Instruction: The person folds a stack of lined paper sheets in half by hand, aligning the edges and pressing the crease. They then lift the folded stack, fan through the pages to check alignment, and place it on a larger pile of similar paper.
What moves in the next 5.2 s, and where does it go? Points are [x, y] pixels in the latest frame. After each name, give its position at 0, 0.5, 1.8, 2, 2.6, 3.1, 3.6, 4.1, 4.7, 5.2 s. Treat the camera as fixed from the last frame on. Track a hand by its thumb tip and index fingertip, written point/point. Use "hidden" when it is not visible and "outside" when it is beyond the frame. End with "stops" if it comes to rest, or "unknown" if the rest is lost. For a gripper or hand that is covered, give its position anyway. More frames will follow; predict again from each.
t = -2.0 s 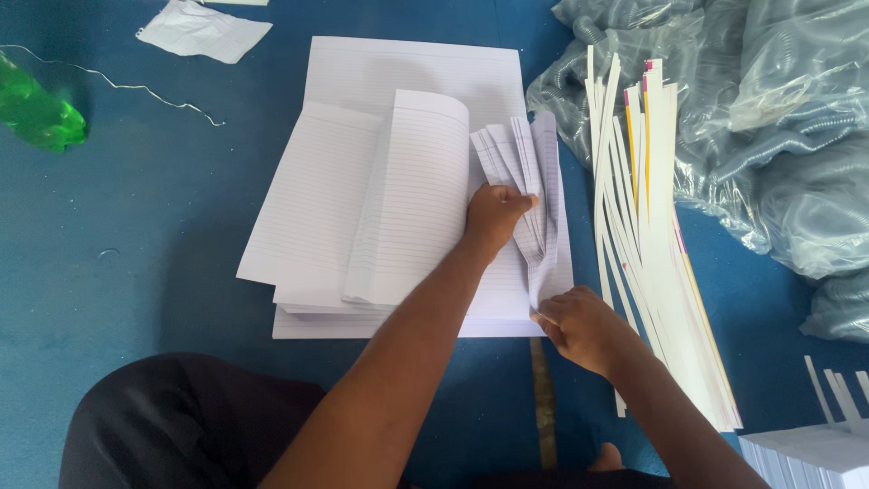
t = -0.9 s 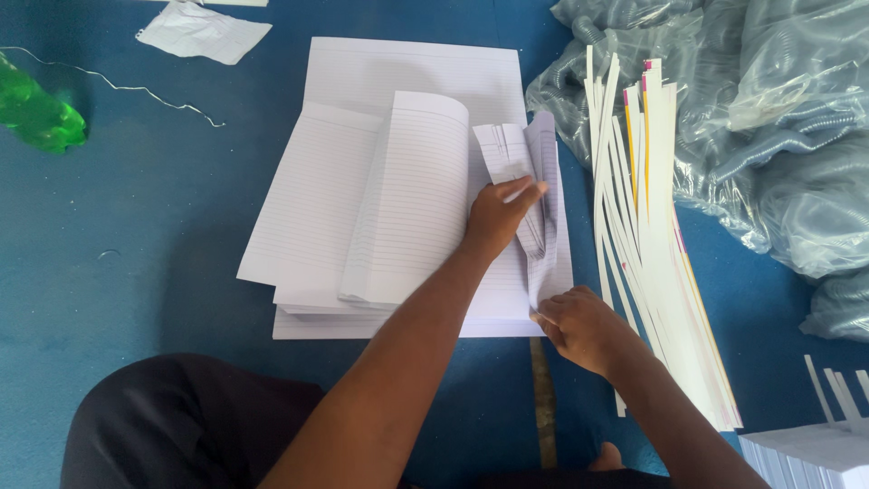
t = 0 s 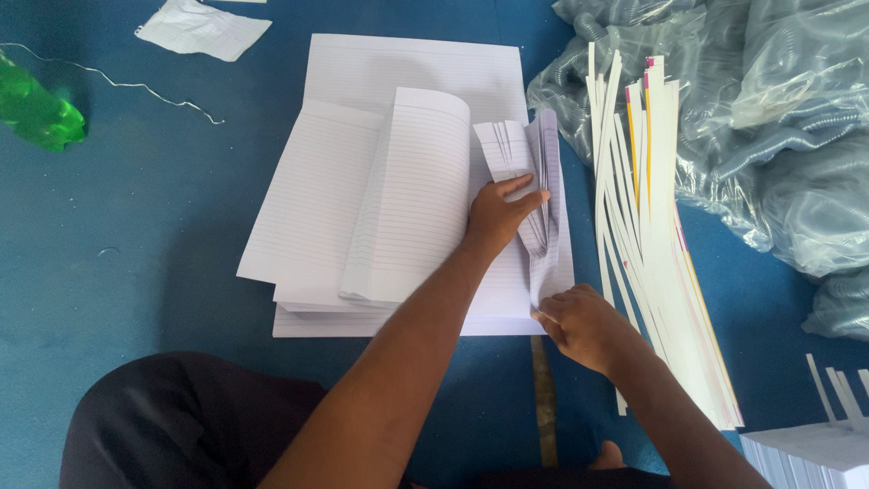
left hand: [548, 198]/[533, 178] [539, 197]/[532, 180] [548, 200]/[534, 183] [537, 203]/[525, 168] [555, 201]/[532, 173] [552, 205]/[532, 172] [533, 205]/[536, 165] [553, 203]/[539, 183] [553, 203]/[538, 183] [532, 204]/[530, 156]

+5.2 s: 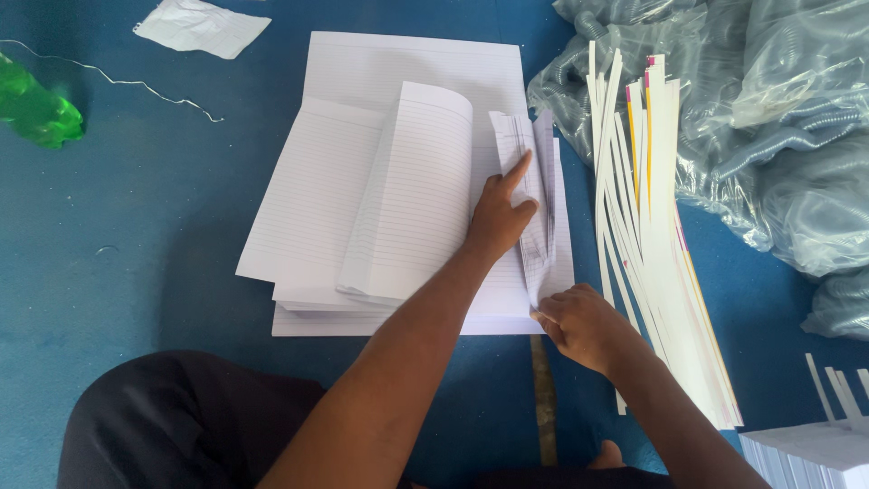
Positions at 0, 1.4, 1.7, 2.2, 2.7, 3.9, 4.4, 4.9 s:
left hand: [532, 205]/[530, 157] [532, 205]/[529, 156] [545, 195]/[539, 184] [552, 202]/[539, 181] [533, 205]/[529, 158] [551, 207]/[538, 178] [535, 203]/[530, 155] [533, 198]/[538, 187]
right hand: [539, 321]/[549, 327] [539, 321]/[546, 324] [538, 322]/[547, 327] [537, 321]/[549, 326] [537, 322]/[548, 328] [540, 323]/[550, 327] [531, 317]/[558, 327] [564, 283]/[565, 296]

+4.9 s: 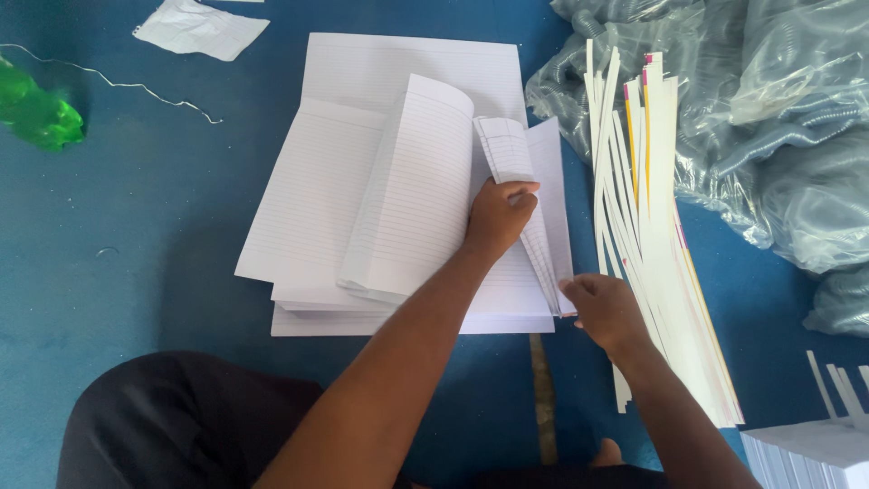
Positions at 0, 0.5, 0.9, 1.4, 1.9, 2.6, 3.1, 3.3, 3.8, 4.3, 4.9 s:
stack of lined paper sheets: [414, 205] [410, 205] [424, 202] [430, 206] [432, 209] [418, 202] stops
left hand: [533, 195]/[537, 185] [532, 194]/[523, 190] [541, 167]/[522, 172] [516, 133]/[494, 143] [445, 142]/[423, 150] [545, 213]/[561, 212] [541, 214]/[545, 214] [538, 216]/[544, 214] [540, 217]/[544, 213] [543, 216]/[545, 212] [538, 205]/[544, 204]
right hand: [563, 281]/[565, 293] [547, 278]/[568, 307] [555, 269]/[577, 283] [530, 264]/[561, 236] [459, 271]/[467, 235] [421, 285]/[422, 255] [491, 287]/[490, 276] [563, 281]/[582, 270] [566, 293]/[586, 291] [566, 289]/[574, 295] [576, 286]/[580, 316]

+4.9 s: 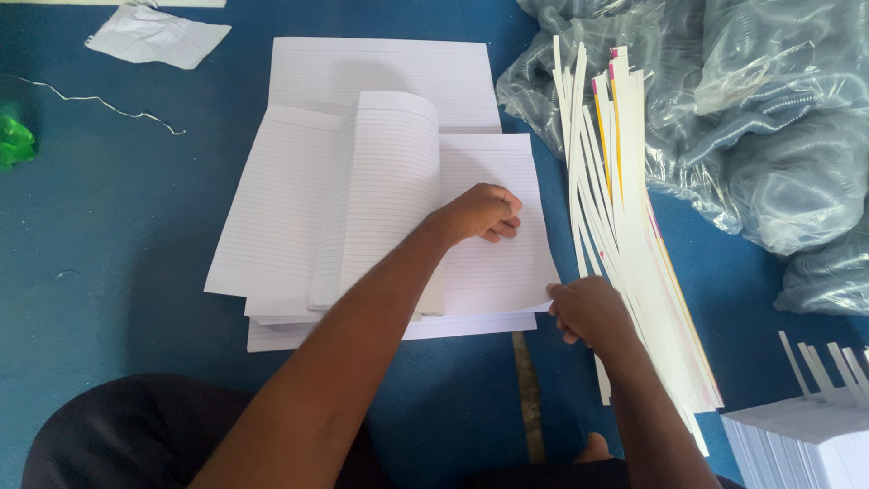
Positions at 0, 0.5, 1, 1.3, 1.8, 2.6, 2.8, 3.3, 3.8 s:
left hand: [511, 210]/[518, 208] [507, 185]/[504, 186] [493, 167]/[493, 174] [497, 160]/[499, 176] [515, 180]/[478, 169] [506, 182]/[479, 164] [499, 197]/[464, 136] [518, 184]/[500, 171] [515, 185]/[500, 170]
right hand: [553, 290]/[558, 319] [515, 330]/[528, 329] [526, 322]/[534, 323] stops

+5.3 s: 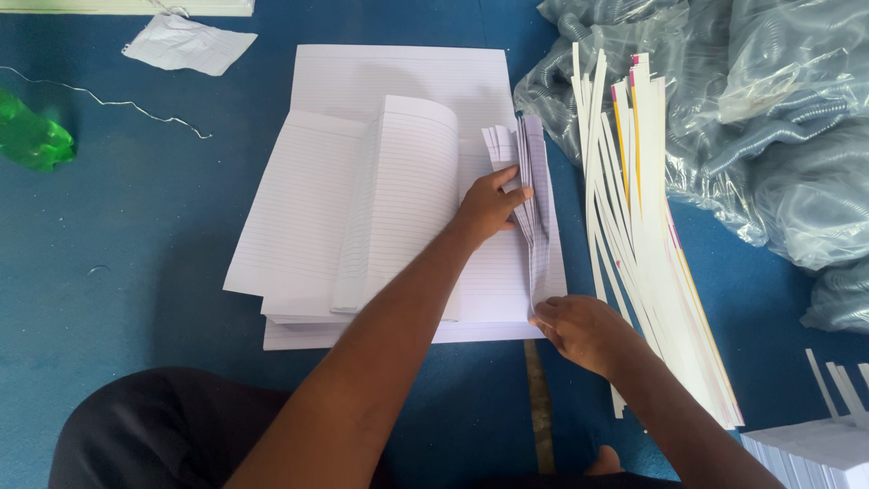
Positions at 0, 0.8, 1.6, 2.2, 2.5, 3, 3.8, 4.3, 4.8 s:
left hand: [531, 192]/[516, 168] [522, 194]/[504, 156] [536, 190]/[504, 155] [515, 196]/[507, 157] [531, 186]/[500, 146] [507, 217]/[510, 209] [605, 267]/[601, 253] [517, 350]/[521, 279] [501, 334]/[493, 285]
right hand: [544, 328]/[544, 323] [542, 329]/[545, 324] [541, 329]/[547, 325] [526, 298]/[563, 282] [547, 277]/[557, 278] [550, 272]/[549, 274] [562, 271]/[550, 273] [558, 268]/[548, 280] [552, 265]/[552, 278]

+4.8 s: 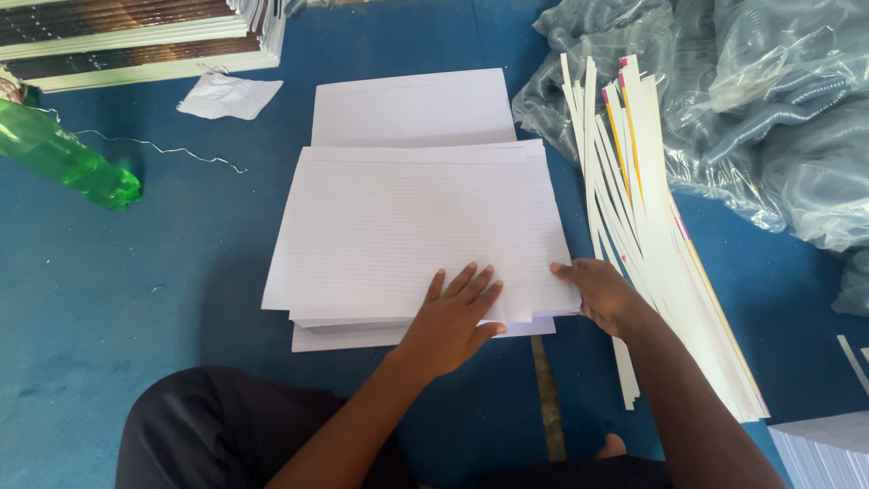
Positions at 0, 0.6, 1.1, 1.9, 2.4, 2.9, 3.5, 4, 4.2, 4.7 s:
stack of lined paper sheets: [421, 228] [430, 228] [430, 229] [430, 230] [431, 229] [438, 226] [438, 222] [441, 227] [442, 223] [430, 141]
left hand: [504, 328]/[497, 284] [539, 309]/[526, 270] [576, 343]/[570, 356] [318, 291]/[330, 286] [309, 272]/[319, 279] [328, 271]/[323, 275] [328, 215]/[330, 226] [331, 215]/[334, 220] [330, 206]/[336, 203] [297, 196]/[291, 165]
right hand: [555, 262]/[561, 276] [560, 255]/[556, 274] [547, 265]/[551, 271] [549, 261]/[558, 266] [547, 262]/[555, 274] [544, 265]/[566, 264] [543, 204]/[557, 222] [535, 210]/[553, 215] [538, 200]/[550, 199] [556, 184]/[570, 158]

